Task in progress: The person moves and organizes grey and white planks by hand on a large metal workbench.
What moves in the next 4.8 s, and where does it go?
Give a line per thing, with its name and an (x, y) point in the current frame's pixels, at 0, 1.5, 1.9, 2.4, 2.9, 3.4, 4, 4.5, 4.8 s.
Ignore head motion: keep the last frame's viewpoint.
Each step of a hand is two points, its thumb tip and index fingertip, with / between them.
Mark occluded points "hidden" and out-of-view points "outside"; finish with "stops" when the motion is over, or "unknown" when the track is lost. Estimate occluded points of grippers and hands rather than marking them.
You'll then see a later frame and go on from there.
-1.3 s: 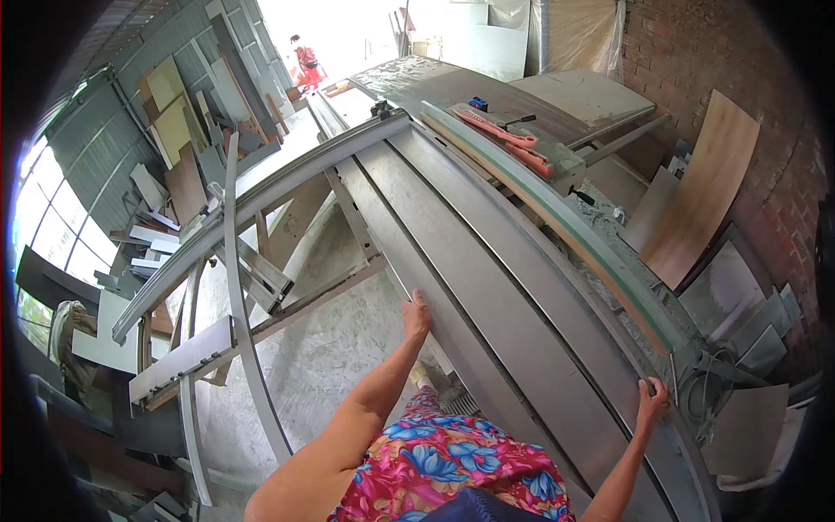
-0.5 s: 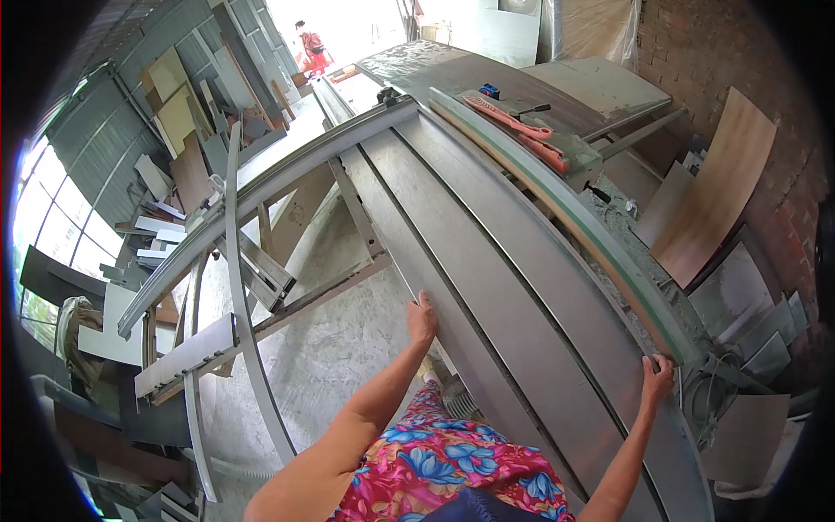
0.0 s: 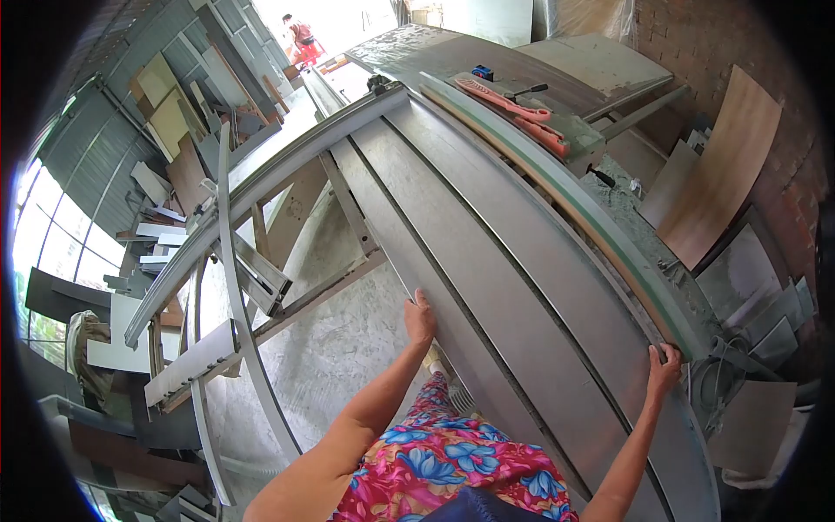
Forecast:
thin grey plank strip: hidden (539, 208) (529, 203) (520, 198) (505, 185) (483, 164) (460, 144) (445, 128) (436, 121)
metal sliding saw table: (522, 311) (508, 323) (501, 324) (496, 324) (487, 312) (472, 291) (456, 263) (443, 234) (437, 220)
left hand: (419, 290)/(416, 302) (411, 292)/(409, 303) (408, 291)/(405, 302) (402, 285)/(400, 295) (394, 272)/(392, 283) (384, 256)/(382, 268) (374, 235)/(373, 248) (369, 210)/(368, 224) (365, 197)/(365, 212)

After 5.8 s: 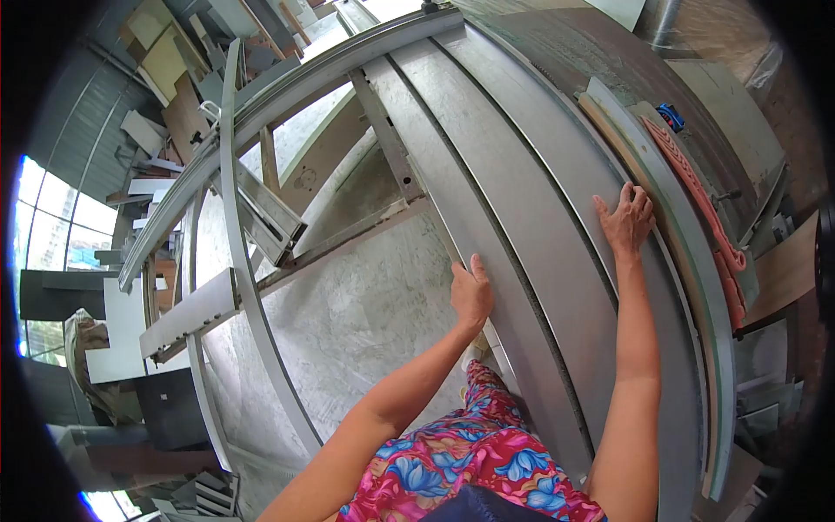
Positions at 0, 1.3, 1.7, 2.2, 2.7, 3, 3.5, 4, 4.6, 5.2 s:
thin grey plank strip: (603, 154) (572, 109) (554, 92) (538, 79) (519, 63) (509, 53) (501, 49) (502, 53) (500, 51) (507, 51)
metal sliding saw table: (579, 320) (531, 224) (520, 200) (507, 177) (488, 152) (478, 137) (456, 124) (451, 118) (466, 135) (471, 136)
left hand: (476, 256)/(462, 266) (453, 214)/(446, 226) (451, 205)/(443, 217) (450, 198)/(440, 211) (447, 192)/(437, 204) stops
right hand: (600, 200)/(631, 186) (535, 124)/(567, 106) (518, 105)/(550, 87) (500, 88)/(533, 72) (480, 71)/(512, 53) (471, 62)/(501, 44) (450, 51)/(476, 34) (445, 42)/(468, 28) (481, 73)/(512, 62) (463, 55)/(488, 42)

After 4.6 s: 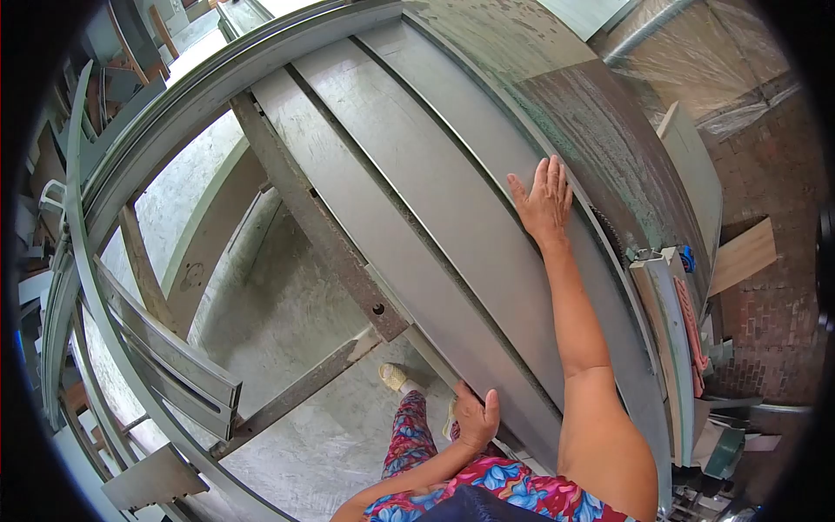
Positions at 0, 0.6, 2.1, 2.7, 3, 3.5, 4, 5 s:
thin grey plank strip: (538, 141) (542, 141) (554, 139) (538, 119) (600, 129) (717, 275) (537, 416) (213, 521)
metal sliding saw table: (514, 311) (510, 310) (527, 311) (518, 286) (535, 297) (548, 318) (584, 347) (584, 347)
left hand: (496, 391)/(471, 379) (497, 390)/(473, 381) (498, 395)/(474, 384) (497, 396)/(471, 389) (498, 399)/(468, 389) (495, 399)/(467, 391) (560, 508)/(541, 494) outside
right hand: (509, 178)/(546, 158) (472, 129)/(505, 108) (563, 158)/(578, 146) (587, 184)/(589, 203) (668, 248)/(667, 265) (669, 440)/(660, 444) (588, 514)/(572, 511) outside

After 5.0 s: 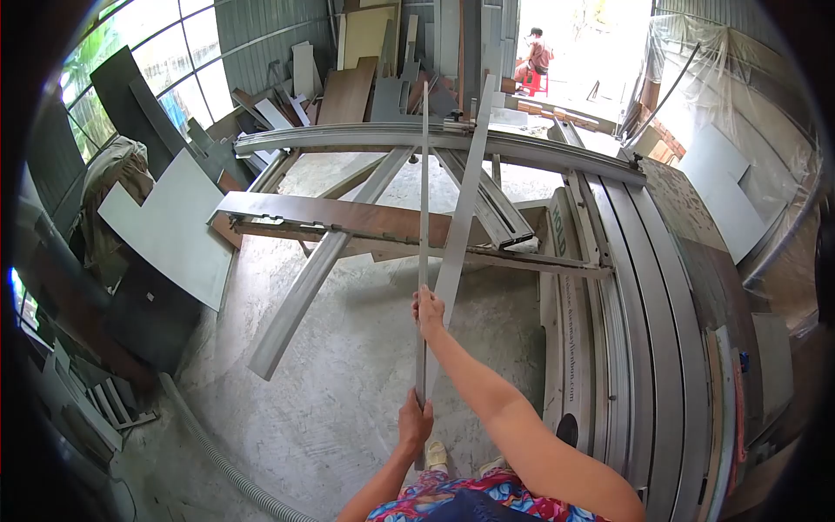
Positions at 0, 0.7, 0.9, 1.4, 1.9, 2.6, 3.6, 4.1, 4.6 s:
thin grey plank strip: (424, 248) (406, 265) (406, 258) (410, 262) (395, 283) stops
metal sliding saw table: (668, 385) (668, 385) (668, 385) (668, 385) (668, 385) (668, 385) outside (614, 518) (621, 506)
left hand: (428, 401)/(417, 389) (380, 402)/(372, 386) (384, 403)/(374, 387) (384, 406)/(357, 377) (477, 446)/(469, 421) outside/(567, 515) outside outside outside
right hand: (423, 285)/(415, 295) (460, 337)/(449, 349) (496, 369)/(485, 378) (574, 489)/(571, 486) outside outside unknown

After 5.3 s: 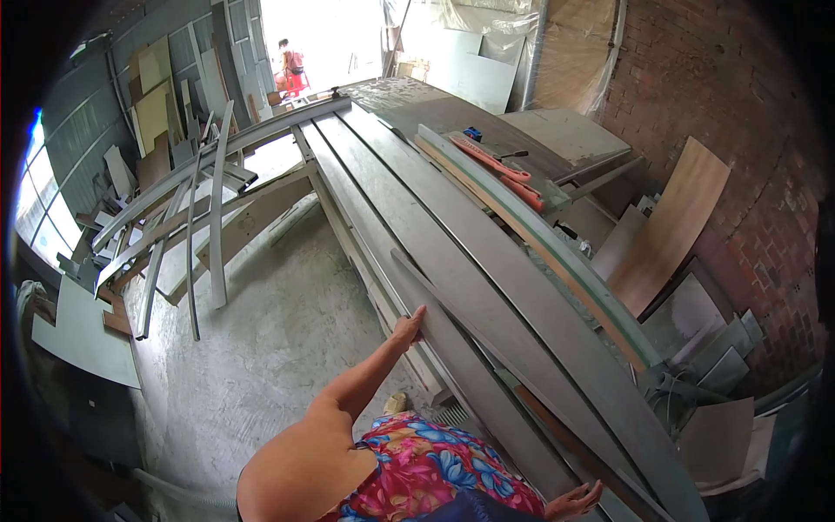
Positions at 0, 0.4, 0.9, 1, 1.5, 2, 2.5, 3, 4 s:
long grey plank strip: (541, 402) (541, 402) (541, 402) (541, 402) (541, 402) (541, 402) (541, 402) (541, 402) outside
metal sliding saw table: (467, 298) (477, 308) (492, 328) (492, 328) (500, 331) (528, 359) (545, 393) (555, 413) (546, 421)
left hand: (423, 304)/(422, 329) (445, 335)/(443, 357) (479, 388)/(477, 405) (479, 392)/(478, 408) (509, 434)/(500, 443) (530, 464)/(517, 467) (541, 489)/(532, 494) (552, 515)/(544, 517) outside
right hand: (588, 484)/(599, 481) (606, 505)/(615, 504) outside outside outside outside outside outside outside

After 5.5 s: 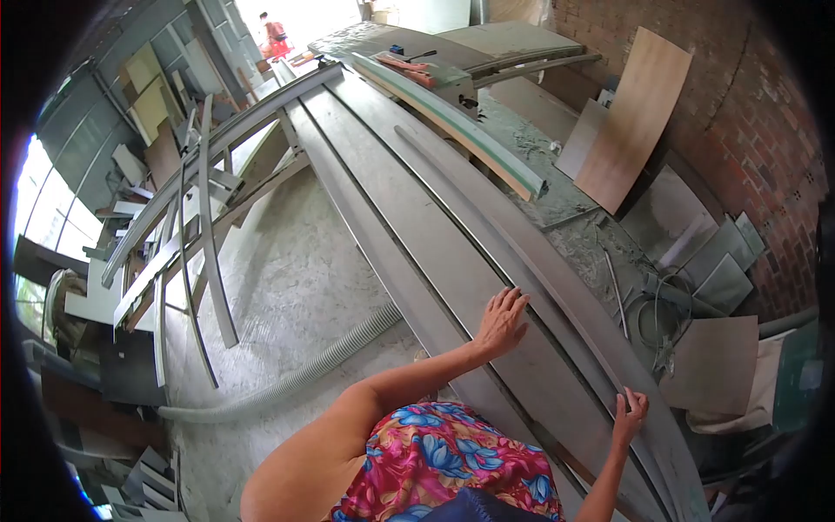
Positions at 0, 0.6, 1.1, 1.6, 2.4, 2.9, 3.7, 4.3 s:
long grey plank strip: (581, 326) (591, 306) (571, 270) (519, 210) (497, 184) (497, 182) (496, 173) (484, 164)
metal sliding saw table: (450, 274) (450, 274) (450, 274) (450, 274) (450, 274) (450, 274) (432, 253) (430, 247)
left hand: (526, 325)/(527, 296) (551, 304)/(551, 271) (524, 248)/(516, 217) (469, 183)/(458, 159) (445, 155)/(437, 137) (407, 170)/(390, 151) (356, 202)/(342, 212) (356, 201)/(347, 217)
right hand: (620, 396)/(627, 389) (622, 391)/(641, 375) (645, 405)/(654, 403) (602, 340)/(609, 335) (604, 349)/(616, 345) (599, 339)/(609, 338) (597, 325)/(601, 315) (563, 268)/(565, 253)

